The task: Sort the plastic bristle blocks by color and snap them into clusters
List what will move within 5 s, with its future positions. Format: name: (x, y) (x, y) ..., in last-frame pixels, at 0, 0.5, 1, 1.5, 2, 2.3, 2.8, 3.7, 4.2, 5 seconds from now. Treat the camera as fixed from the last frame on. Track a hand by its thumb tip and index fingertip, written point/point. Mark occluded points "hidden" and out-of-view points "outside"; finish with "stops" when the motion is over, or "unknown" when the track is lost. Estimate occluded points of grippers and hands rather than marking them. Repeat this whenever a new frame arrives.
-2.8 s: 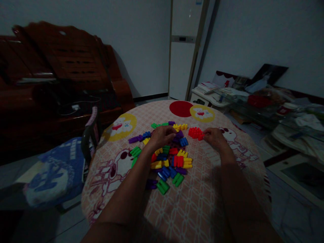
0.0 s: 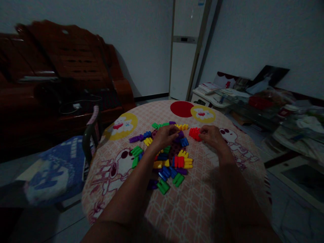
red bristle block: (179, 162) (179, 162) (177, 162) (180, 142) (180, 139) (207, 135) (203, 138) (202, 139) (202, 139) hidden
red bristle block: (153, 156) (153, 156) (153, 156) (153, 156) (153, 156) (153, 156) (153, 156) (153, 156) (150, 158) (176, 141)
left hand: (177, 135)/(179, 133) (167, 129)/(167, 128) (166, 129)/(166, 127) (178, 148)/(178, 147) (177, 137)/(178, 135) (172, 133)/(171, 131) (173, 133)/(172, 132) (156, 149)/(162, 147) (155, 158)/(161, 147) (172, 135)/(171, 131)
right hand: (200, 135)/(199, 137) (198, 138)/(197, 137) (181, 165)/(178, 156) (177, 147)/(181, 146) (184, 138)/(182, 135) (212, 132)/(210, 133) (206, 134)/(203, 134) (205, 129)/(201, 129) (203, 128)/(199, 129) (195, 130)/(198, 130)

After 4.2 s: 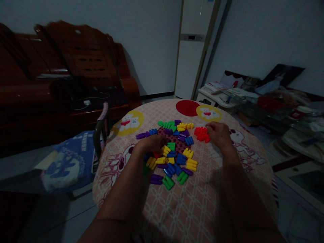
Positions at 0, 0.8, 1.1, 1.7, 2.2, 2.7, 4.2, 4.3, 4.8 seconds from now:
red bristle block: (156, 155) (182, 139) (194, 132) (190, 142) (206, 137) (206, 138) hidden hidden hidden
yellow bristle block: (166, 151) (166, 151) hidden hidden hidden hidden (172, 154) (173, 153) (223, 128)
left hand: (160, 155)/(166, 144) (178, 133)/(177, 129) (187, 139)/(187, 136) (188, 142)/(186, 140) (184, 139)/(186, 135) (180, 136)/(181, 133) (152, 130)/(151, 128) stops
right hand: (209, 127)/(205, 128) (201, 129)/(204, 129) (194, 133)/(197, 132) (188, 141)/(188, 142) (210, 139)/(208, 139) (211, 137)/(208, 137) (173, 158)/(168, 152) (172, 158)/(169, 152) (217, 130)/(219, 126)

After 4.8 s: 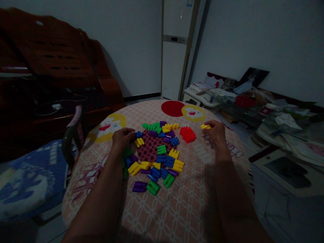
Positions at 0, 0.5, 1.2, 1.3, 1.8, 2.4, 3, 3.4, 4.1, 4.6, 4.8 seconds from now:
yellow bristle block: (205, 127) (208, 132) (209, 131) (209, 131) (211, 131) (211, 131) (211, 131) (211, 131) hidden hidden hidden
yellow bristle block: (178, 165) (178, 165) (178, 165) (178, 165) (175, 162) (209, 136) stops
yellow bristle block: (139, 142) (139, 142) (139, 142) (139, 142) (139, 142) (139, 142) (139, 142) (139, 142) (149, 143) (160, 138) (163, 137)
left hand: (135, 134)/(134, 132) (135, 134)/(134, 132) (135, 134)/(135, 132) (135, 134)/(135, 132) (135, 134)/(135, 132) (136, 134)/(135, 133) (136, 134)/(135, 133) (134, 131)/(134, 129) (144, 144)/(147, 141) (159, 136)/(158, 135) (163, 137)/(160, 136)
right hand: (201, 129)/(202, 126) (207, 133)/(207, 131) (209, 127)/(210, 125) (198, 131)/(198, 131) (176, 161)/(176, 159) (214, 135)/(211, 132) (212, 137)/(214, 137) (212, 132)/(214, 134) (188, 130)/(189, 133) (167, 143)/(164, 137) (166, 141)/(163, 138)

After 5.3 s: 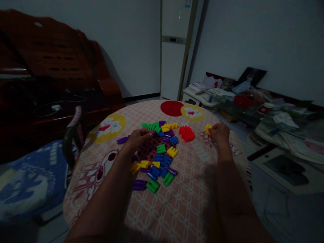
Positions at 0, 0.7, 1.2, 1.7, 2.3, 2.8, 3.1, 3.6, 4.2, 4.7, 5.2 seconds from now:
yellow bristle block: (165, 128) (165, 128) (167, 127) (170, 131) (203, 129) (206, 133) hidden hidden hidden hidden hidden
yellow bristle block: hidden hidden hidden hidden hidden (169, 126) (169, 126) (170, 127) (176, 135) (179, 139) (205, 125)
purple bristle block: (140, 185) (140, 185) (146, 183) (146, 188) (146, 189) (146, 189) (146, 189) (145, 192) (142, 202) stops
left hand: (155, 135)/(153, 134) (154, 136)/(153, 135) (165, 129)/(167, 126) (167, 132)/(167, 130) (169, 130)/(169, 127) (159, 127)/(159, 125) (160, 129)/(161, 126) (169, 128)/(171, 126) (175, 135)/(174, 136) (178, 137)/(178, 138) (172, 130)/(172, 130)
right hand: (210, 129)/(210, 130) (205, 128)/(208, 129) (195, 128)/(195, 131) (176, 133)/(175, 135) (205, 130)/(205, 131) (207, 134)/(208, 133) (200, 128)/(200, 130) (195, 127)/(194, 130) (176, 133)/(176, 137) (179, 135)/(179, 138) (208, 124)/(206, 124)

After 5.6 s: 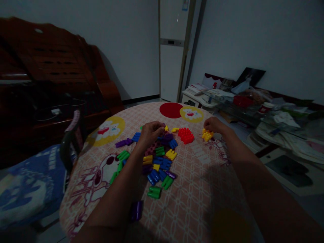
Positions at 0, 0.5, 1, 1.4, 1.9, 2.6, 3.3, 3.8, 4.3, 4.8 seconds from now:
yellow bristle block: (175, 130) (175, 130) (171, 130) (182, 126) (216, 129) (213, 136) (216, 139) hidden hidden hidden
yellow bristle block: (148, 160) (148, 160) (148, 160) (148, 160) (148, 160) (148, 160) (148, 160) (147, 162) (153, 154) (179, 153)
left hand: (165, 129)/(165, 129) (157, 124)/(157, 124) (152, 122)/(152, 122) (153, 122)/(153, 123) (155, 122)/(155, 122) (154, 120)/(154, 121) (148, 125)/(148, 125) (144, 165)/(148, 161) (152, 156)/(150, 151) (176, 155)/(180, 145)
right hand: (207, 128)/(205, 130) (199, 126)/(196, 127) (173, 132)/(171, 129) (183, 126)/(182, 124) (219, 126)/(219, 127) (217, 133)/(216, 134) (219, 139)/(216, 136) unknown

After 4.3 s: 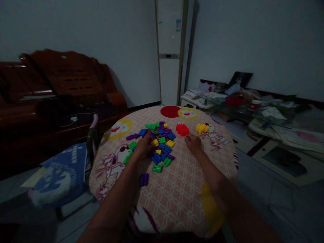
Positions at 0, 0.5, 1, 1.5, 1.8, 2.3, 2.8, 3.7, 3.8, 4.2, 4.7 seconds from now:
yellow bristle block: (155, 142) (175, 140) (208, 131) (207, 131) (208, 129) hidden hidden hidden hidden hidden hidden
yellow bristle block: (170, 143) (170, 143) (170, 143) (170, 143) (170, 143) (170, 143) (170, 143) (202, 129) (206, 130) stops
yellow bristle block: (158, 151) (158, 151) (158, 151) (158, 151) (158, 151) (158, 151) (158, 151) (159, 141) stops
left hand: (155, 145)/(153, 142) (173, 142)/(176, 135) (169, 140)/(170, 137) (165, 139)/(167, 136) (165, 138)/(166, 136) (162, 137)/(163, 136) (159, 146)/(159, 146) (160, 143)/(159, 144) stops
right hand: (185, 137)/(184, 139) (173, 144)/(170, 138) (205, 132)/(210, 129) (204, 133)/(209, 130) (204, 132)/(210, 127) (197, 130)/(197, 127) (170, 147)/(170, 144) (201, 131)/(201, 128) (206, 132)/(205, 129) (209, 135)/(207, 132) (206, 135)/(207, 134)

